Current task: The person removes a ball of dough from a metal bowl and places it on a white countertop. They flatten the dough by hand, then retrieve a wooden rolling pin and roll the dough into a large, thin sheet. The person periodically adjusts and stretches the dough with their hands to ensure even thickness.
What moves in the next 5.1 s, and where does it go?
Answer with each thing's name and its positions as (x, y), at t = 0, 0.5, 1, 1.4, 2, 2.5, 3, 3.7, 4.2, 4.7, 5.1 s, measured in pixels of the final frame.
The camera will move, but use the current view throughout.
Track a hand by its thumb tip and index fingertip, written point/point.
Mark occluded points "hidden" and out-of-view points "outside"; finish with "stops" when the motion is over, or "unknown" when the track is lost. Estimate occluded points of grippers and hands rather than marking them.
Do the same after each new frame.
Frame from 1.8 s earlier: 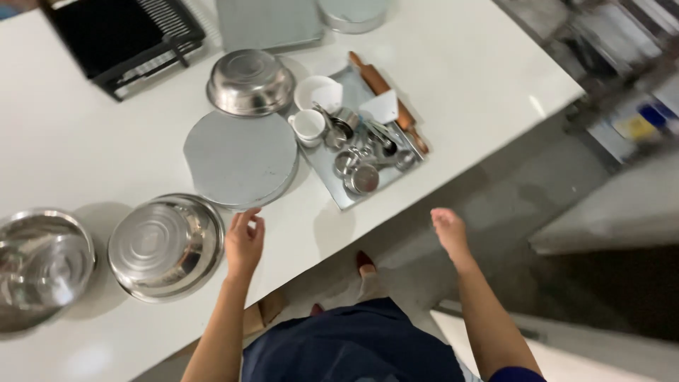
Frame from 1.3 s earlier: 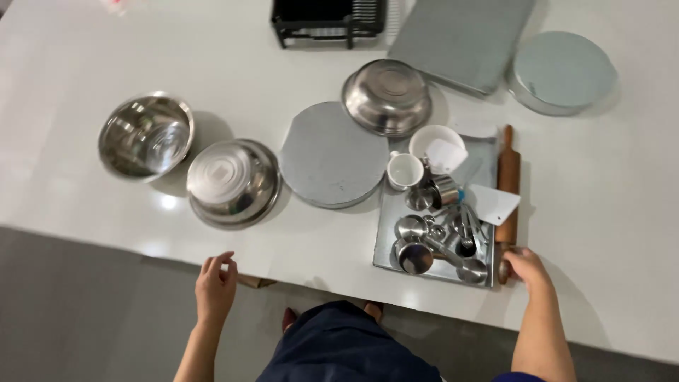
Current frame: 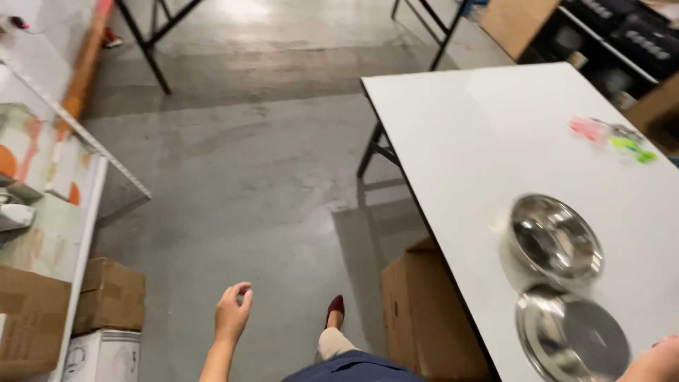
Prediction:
wooden rolling pin: hidden (456, 150) (499, 194) (588, 75) outside outside outside outside outside outside outside

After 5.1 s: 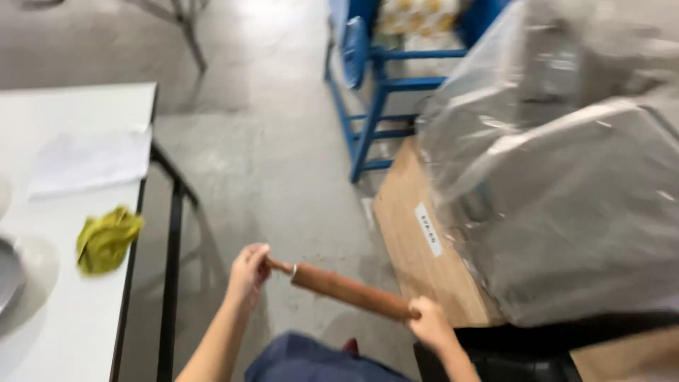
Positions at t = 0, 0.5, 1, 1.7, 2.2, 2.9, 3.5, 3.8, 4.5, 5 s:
wooden rolling pin: (350, 293) (276, 115) (220, 45) outside outside outside outside outside outside outside
left hand: (264, 246)/(266, 247) (222, 135)/(214, 133) (169, 57)/(167, 57) (57, 4)/(56, 6) outside outside outside outside outside outside
right hand: (406, 319)/(411, 313) (317, 100)/(322, 95) (259, 38)/(260, 36) outside outside outside outside outside outside outside

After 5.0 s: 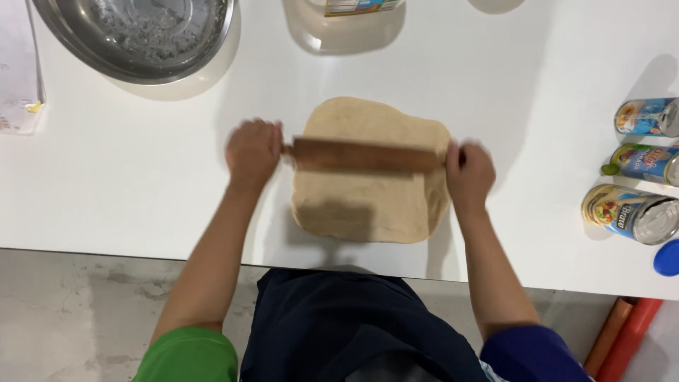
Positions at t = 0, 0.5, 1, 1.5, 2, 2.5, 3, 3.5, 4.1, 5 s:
wooden rolling pin: (365, 157) (382, 133) (406, 148) (429, 131) (406, 145) (392, 255) (379, 174) (366, 256) (350, 230) (339, 184)
left hand: (277, 127)/(269, 142) (299, 104)/(296, 115) (327, 99)/(318, 114) (366, 78)/(357, 87) (330, 127)/(323, 142) (328, 229)/(320, 240) (301, 137)/(294, 148) (300, 214)/(291, 224) (283, 181)/(275, 191) (258, 182)/(257, 194)
right hand: (450, 145)/(455, 165) (471, 123)/(471, 135) (489, 149)/(492, 169) (511, 139)/(504, 149) (491, 119)/(496, 134) (465, 235)/(467, 249) (459, 175)/(461, 188) (441, 252)/(444, 264) (425, 237)/(429, 247) (417, 145)/(420, 160)

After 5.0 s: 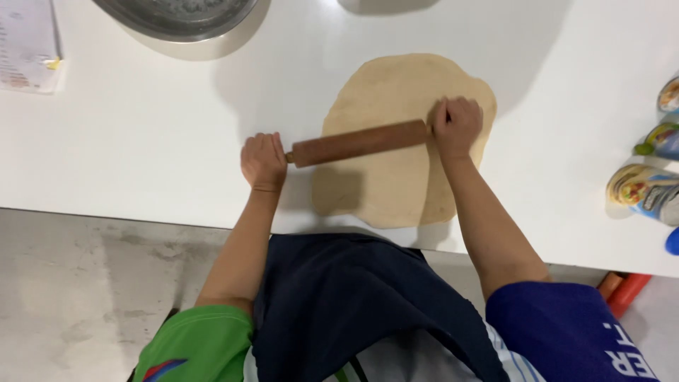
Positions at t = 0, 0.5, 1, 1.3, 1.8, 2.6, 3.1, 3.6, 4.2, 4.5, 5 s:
wooden rolling pin: (360, 143) (332, 66) (376, 161) (384, 164) (389, 191) (388, 186) (380, 100) (402, 140) (433, 99) (435, 52) (442, 159)
flat sheet of dough: (401, 145) (401, 145) (401, 145) (401, 145) (410, 145) (403, 126) stops
left hand: (276, 137)/(274, 150) (235, 62)/(239, 82) (298, 109)/(290, 132) (311, 129)/(296, 147) (382, 132)/(377, 125) (305, 174)/(299, 181) (276, 90)/(276, 100) (309, 94)/(301, 107) (338, 49)/(335, 63) outside/(335, 15) (380, 84)/(369, 96)
right hand: (444, 104)/(446, 121) outside/(425, 15) (452, 146)/(457, 163) (469, 153)/(469, 166) (469, 168)/(470, 184) (459, 168)/(464, 183) (472, 63)/(474, 79) (483, 135)/(485, 156) (525, 89)/(522, 107) (542, 21)/(537, 42) (505, 168)/(504, 182)

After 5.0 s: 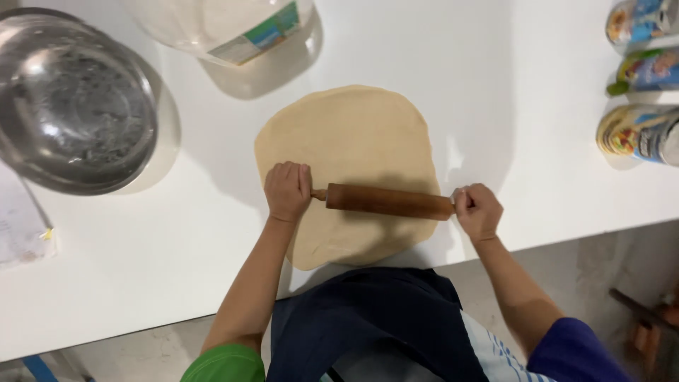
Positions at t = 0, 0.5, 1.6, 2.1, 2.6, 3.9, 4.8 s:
wooden rolling pin: (388, 202) (402, 111) (434, 252) (473, 231) (528, 156) (496, 165) (496, 165)
left hand: (301, 160)/(299, 172) (295, 83)/(296, 92) (357, 227)/(348, 235) (299, 178)/(297, 180) (307, 134)/(306, 132) (155, 235)/(141, 242) (399, 138)/(434, 118)
right hand: (462, 180)/(467, 194) (492, 82)/(495, 99) (498, 219)/(500, 232) (538, 237)/(533, 255) (546, 218)/(532, 229) (493, 205)/(494, 200) (409, 206)/(412, 205)

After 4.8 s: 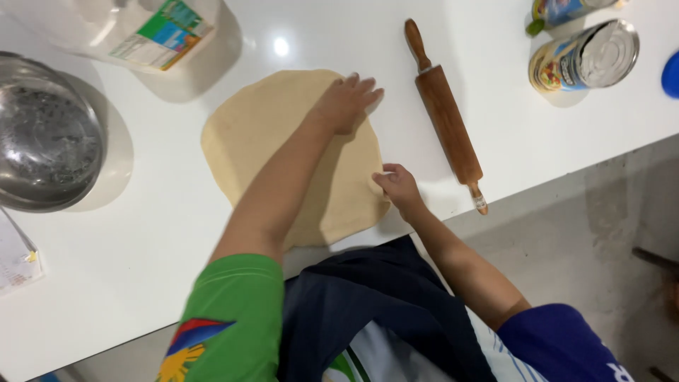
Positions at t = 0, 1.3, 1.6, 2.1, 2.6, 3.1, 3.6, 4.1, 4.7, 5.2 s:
flat sheet of dough: (297, 159) (312, 164) (304, 146) (303, 148) (301, 145) (302, 141) (299, 148) (305, 154) (319, 162) (332, 153)
left hand: (349, 110)/(377, 84) (352, 113)/(332, 108) (389, 100)/(385, 91) (294, 61)/(288, 37) (308, 94)/(294, 86) (280, 104)/(266, 87) (206, 98)/(200, 111) (224, 189)/(213, 196) (242, 224)/(233, 226) (289, 241)/(278, 247)
right hand: (374, 175)/(377, 174) (381, 187)/(378, 194) (402, 161)/(397, 167) (355, 103)/(354, 75) (338, 105)/(332, 84) (348, 49)/(357, 54) (359, 48)/(375, 54) (388, 140)/(409, 126) (407, 139)/(415, 136) (399, 188)/(404, 187)

